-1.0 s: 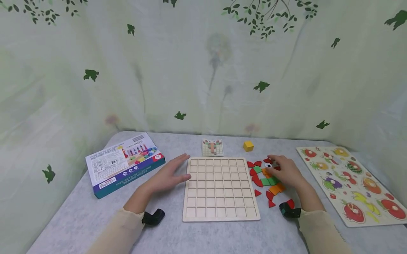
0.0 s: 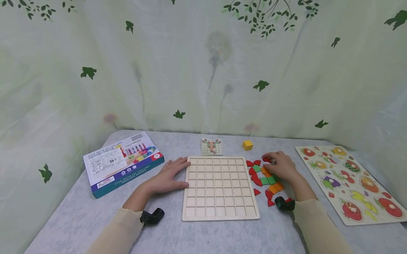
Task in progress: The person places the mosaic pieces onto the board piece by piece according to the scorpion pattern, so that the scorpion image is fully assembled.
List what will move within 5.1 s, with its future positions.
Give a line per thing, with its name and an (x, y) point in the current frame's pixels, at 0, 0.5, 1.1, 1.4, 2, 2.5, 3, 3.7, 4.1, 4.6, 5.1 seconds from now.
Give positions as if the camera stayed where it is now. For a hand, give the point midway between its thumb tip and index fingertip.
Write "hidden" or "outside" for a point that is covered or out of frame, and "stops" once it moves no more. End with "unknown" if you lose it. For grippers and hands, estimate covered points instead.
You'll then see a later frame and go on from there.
white eye tile: (267, 165) (267, 165) (267, 165) (267, 165) (267, 164) (267, 164) (256, 157) (232, 158) (223, 158) (214, 157) (211, 159)
right hand: (257, 161) (251, 161) (256, 162) (259, 164) (258, 164) (259, 163) (247, 157) (225, 157) (216, 158) (207, 158) (204, 160)

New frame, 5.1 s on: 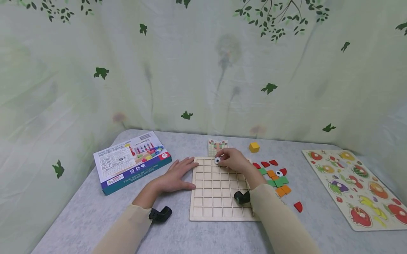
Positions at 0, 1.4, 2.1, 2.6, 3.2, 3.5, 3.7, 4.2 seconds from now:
right hand: (211, 161) (211, 162) (223, 160) (245, 158) (270, 165) (271, 170) stops

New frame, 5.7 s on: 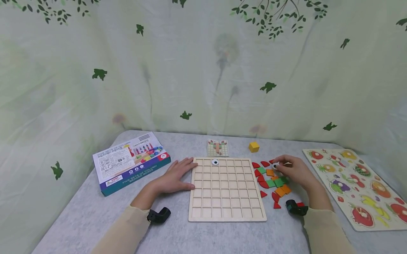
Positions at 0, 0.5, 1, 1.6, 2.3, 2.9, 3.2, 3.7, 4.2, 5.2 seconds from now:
white eye tile: (275, 166) (269, 162) (256, 161) (245, 163) (232, 162) stops
right hand: (267, 164) (261, 160) (248, 161) (237, 162) (225, 161) (224, 161) (223, 162) (223, 162) (224, 162) (253, 157)

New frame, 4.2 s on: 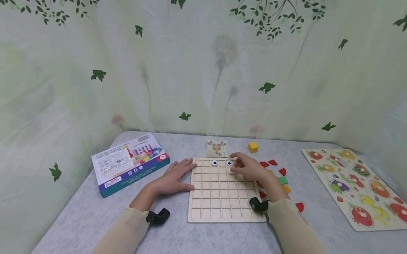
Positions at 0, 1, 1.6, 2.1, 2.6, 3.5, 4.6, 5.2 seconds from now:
red quarter-circle tile: (265, 164) (265, 164) (265, 164) (263, 163) (262, 163) (258, 156) (239, 161) (238, 163)
right hand: (223, 163) (252, 158) (256, 163) (256, 163) (256, 163) (252, 154) (233, 158) (233, 160)

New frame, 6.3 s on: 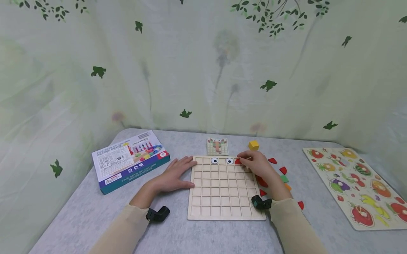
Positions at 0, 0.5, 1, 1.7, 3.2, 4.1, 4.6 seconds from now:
red quarter-circle tile: (255, 164) (255, 164) (255, 164) (255, 164) (257, 155) (243, 151) (228, 153)
right hand: (233, 158) (241, 152) (260, 150) (255, 157) (251, 153) (235, 151) (221, 152)

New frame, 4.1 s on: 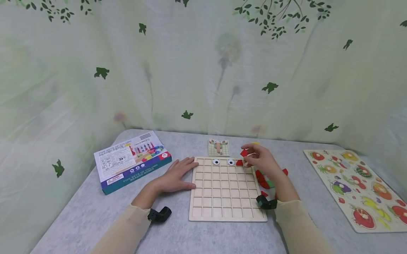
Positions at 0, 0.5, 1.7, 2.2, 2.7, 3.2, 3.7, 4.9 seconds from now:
red quarter-circle tile: (245, 152) (230, 154) (209, 160) stops
right hand: (237, 152) (222, 153) (201, 158) (200, 158) (199, 160) (201, 159) (214, 157) (254, 166)

